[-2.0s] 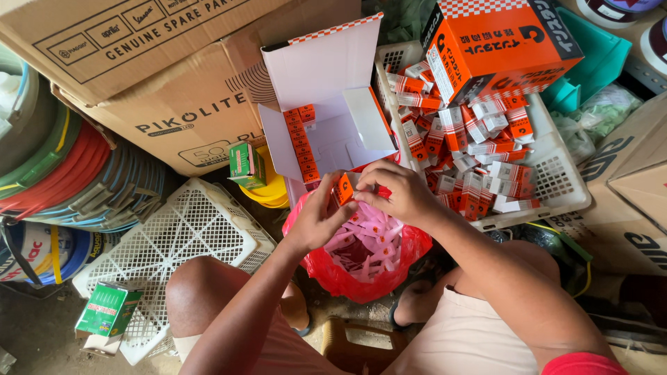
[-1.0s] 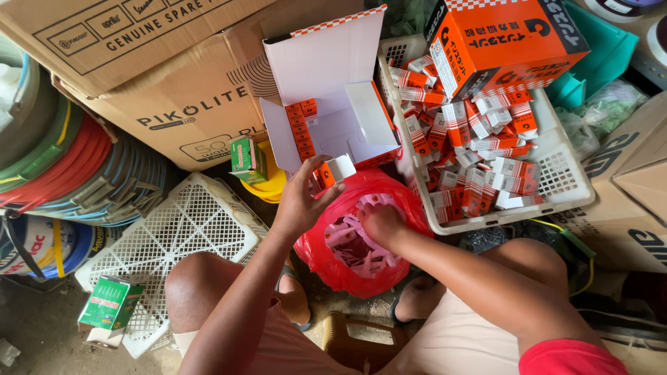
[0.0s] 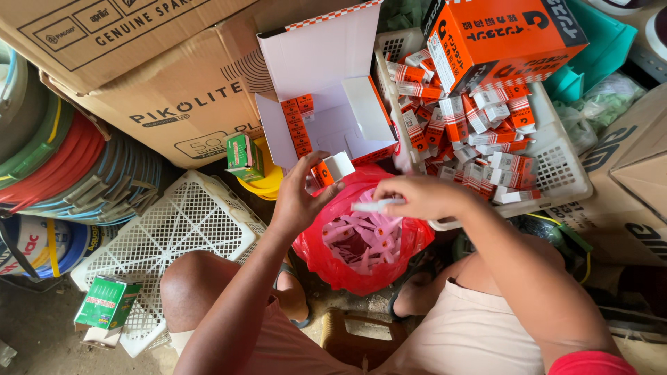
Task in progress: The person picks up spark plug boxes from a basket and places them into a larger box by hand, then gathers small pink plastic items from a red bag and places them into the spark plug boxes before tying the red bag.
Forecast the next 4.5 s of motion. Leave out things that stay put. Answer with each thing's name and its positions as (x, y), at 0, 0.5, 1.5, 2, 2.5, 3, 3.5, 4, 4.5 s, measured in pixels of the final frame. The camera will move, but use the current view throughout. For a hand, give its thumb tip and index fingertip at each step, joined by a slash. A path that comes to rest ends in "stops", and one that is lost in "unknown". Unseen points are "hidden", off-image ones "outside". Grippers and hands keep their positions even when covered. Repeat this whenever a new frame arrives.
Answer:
small orange and white box: (329, 171) (338, 179) (317, 166) (318, 169) (320, 169) (321, 171) (333, 177) (339, 186) (333, 192)
white plastic tube: (375, 206) (368, 168) hidden hidden hidden hidden hidden hidden hidden
left hand: (343, 184)/(327, 151) (348, 194)/(339, 162) (330, 180)/(315, 149) (332, 181)/(317, 151) (332, 183)/(318, 152) (334, 184)/(319, 154) (342, 191)/(335, 159) (348, 200)/(344, 168) (338, 210)/(338, 176)
right hand: (386, 209)/(380, 203) (364, 179)/(371, 161) (369, 221)/(366, 213) (370, 220)/(367, 221) (365, 216)/(365, 218) (362, 221)/(363, 219) (368, 172)/(361, 165) (362, 176)/(356, 171) (361, 260)/(364, 259)

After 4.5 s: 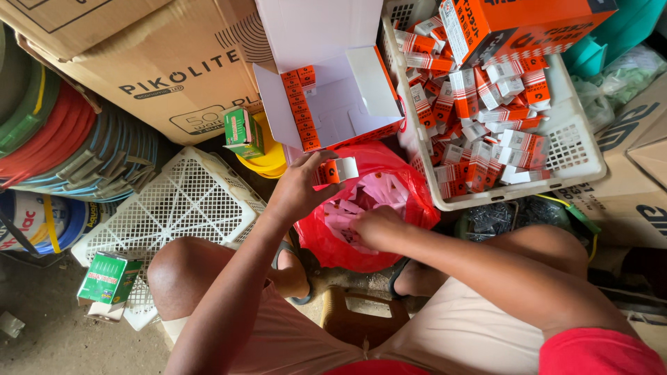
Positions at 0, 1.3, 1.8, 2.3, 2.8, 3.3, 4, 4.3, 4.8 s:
small orange and white box: (335, 171) (342, 168) (347, 170) (348, 172) (350, 163) (351, 165) (350, 161) (348, 164) (350, 167)
left hand: (340, 190)/(340, 154) (350, 179)/(343, 149) (356, 184)/(352, 152) (358, 188)/(353, 153) (356, 182)/(341, 138) (362, 182)/(352, 148) (360, 177)/(350, 147) (361, 175)/(343, 140) (364, 182)/(344, 143)
right hand: (363, 241)/(365, 240) (379, 172)/(378, 173) (377, 171)/(381, 180) (365, 180)/(360, 171) (367, 187)/(361, 127) (359, 174)/(353, 142) (368, 163)/(350, 143) (361, 161)/(346, 144) (362, 163)/(350, 148)

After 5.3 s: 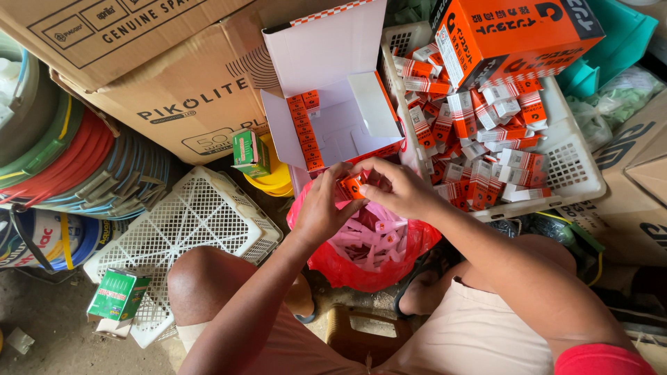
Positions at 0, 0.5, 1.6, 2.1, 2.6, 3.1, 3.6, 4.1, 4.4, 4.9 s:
small orange and white box: (353, 185) (353, 192) (351, 204) (344, 182) (339, 183) (345, 163) (324, 113) (317, 112) stops
left hand: (366, 201)/(350, 164) (367, 208)/(357, 170) (363, 215)/(361, 169) (336, 181)/(343, 157) (345, 182)/(349, 164) (328, 163)/(321, 143) (247, 135)/(255, 127) (257, 134)/(261, 126) (264, 137)/(267, 128) (285, 142)/(289, 135)
right hand: (360, 188)/(350, 170) (358, 194)/(355, 176) (357, 193)/(362, 193) (367, 172)/(355, 168) (353, 196)/(348, 179) (351, 174)/(349, 158) (328, 116)/(327, 106) (323, 117)/(325, 100) (329, 116)/(330, 95) (461, 145)/(474, 141)

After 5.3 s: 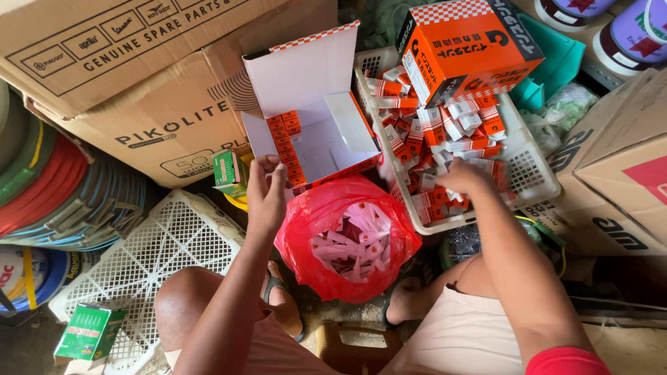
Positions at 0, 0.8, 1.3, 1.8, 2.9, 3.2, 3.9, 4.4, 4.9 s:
small orange and white box: (454, 190) (375, 203) (353, 206) (356, 205) (334, 187) (316, 177) (316, 176) (324, 182) (339, 192)
white plastic tube: hidden hidden hidden hidden hidden hidden hidden (356, 204) (355, 181)
left hand: (281, 166)/(281, 160) (371, 233)/(355, 194) (354, 219)/(352, 200) (355, 217)/(357, 192) (345, 201)/(324, 175) (327, 188)/(304, 170) (326, 187)/(302, 167) (334, 196)/(311, 172) (343, 209)/(333, 184)
right hand: (435, 184)/(451, 173) (368, 190)/(371, 188) (364, 181)/(357, 189) (360, 182)/(356, 175) (352, 191)/(349, 187) (348, 208)/(345, 202) (356, 251)/(353, 237) (356, 213)/(347, 194) (358, 189)/(361, 174)

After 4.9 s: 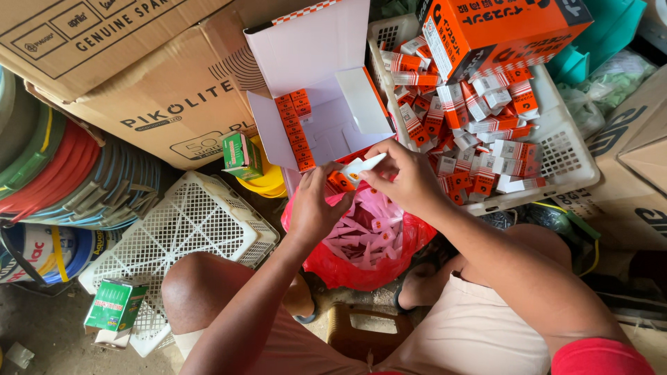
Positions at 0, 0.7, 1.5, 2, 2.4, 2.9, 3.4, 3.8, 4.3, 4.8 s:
small orange and white box: (342, 179) (322, 166) (318, 166) (314, 166) (317, 166) (318, 166) (318, 168) (322, 173) (332, 176) (316, 168)
tiny white plastic nozzle: hidden hidden hidden hidden hidden hidden hidden (345, 212) (352, 176) hidden
left hand: (351, 195)/(340, 169) (335, 181)/(316, 153) (331, 181)/(311, 153) (327, 182)/(307, 153) (328, 181)/(310, 153) (329, 183)/(311, 154) (330, 183)/(312, 154) (333, 188)/(317, 159) (341, 192)/(326, 162) (330, 182)/(311, 154)
right hand: (365, 175)/(370, 158) (355, 193)/(353, 192) (357, 231)/(362, 228) (337, 245)/(342, 240) (345, 245)/(343, 242) (349, 236)/(349, 237) (351, 232)/(352, 229) (348, 214)/(348, 208) (358, 180)/(356, 173) (359, 233)/(364, 231)

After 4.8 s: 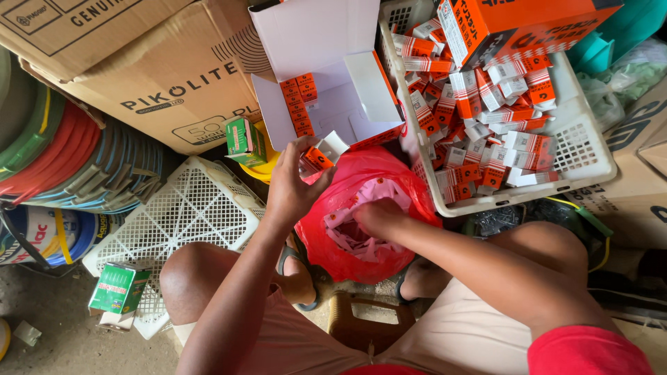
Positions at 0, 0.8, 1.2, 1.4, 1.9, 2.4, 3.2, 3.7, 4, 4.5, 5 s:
small orange and white box: (321, 155) (323, 156) (322, 156) (320, 154) (343, 170) stops
left hand: (335, 171)/(316, 141) (335, 171)/(317, 141) (334, 170)/(316, 139) (332, 169)/(314, 139) (353, 187)/(341, 152) (353, 184)/(337, 150) (358, 187)/(349, 153) (357, 184)/(351, 158) (352, 177)/(337, 147) stops
right hand: (363, 223)/(368, 221) (361, 218)/(362, 220) (370, 220)/(360, 207) (381, 207)/(369, 201) (365, 163)/(362, 161) (363, 158)/(355, 148) (361, 169)/(362, 149) (362, 166)/(360, 137) (360, 159)/(353, 149) (356, 164)/(349, 156) (357, 163)/(353, 155)

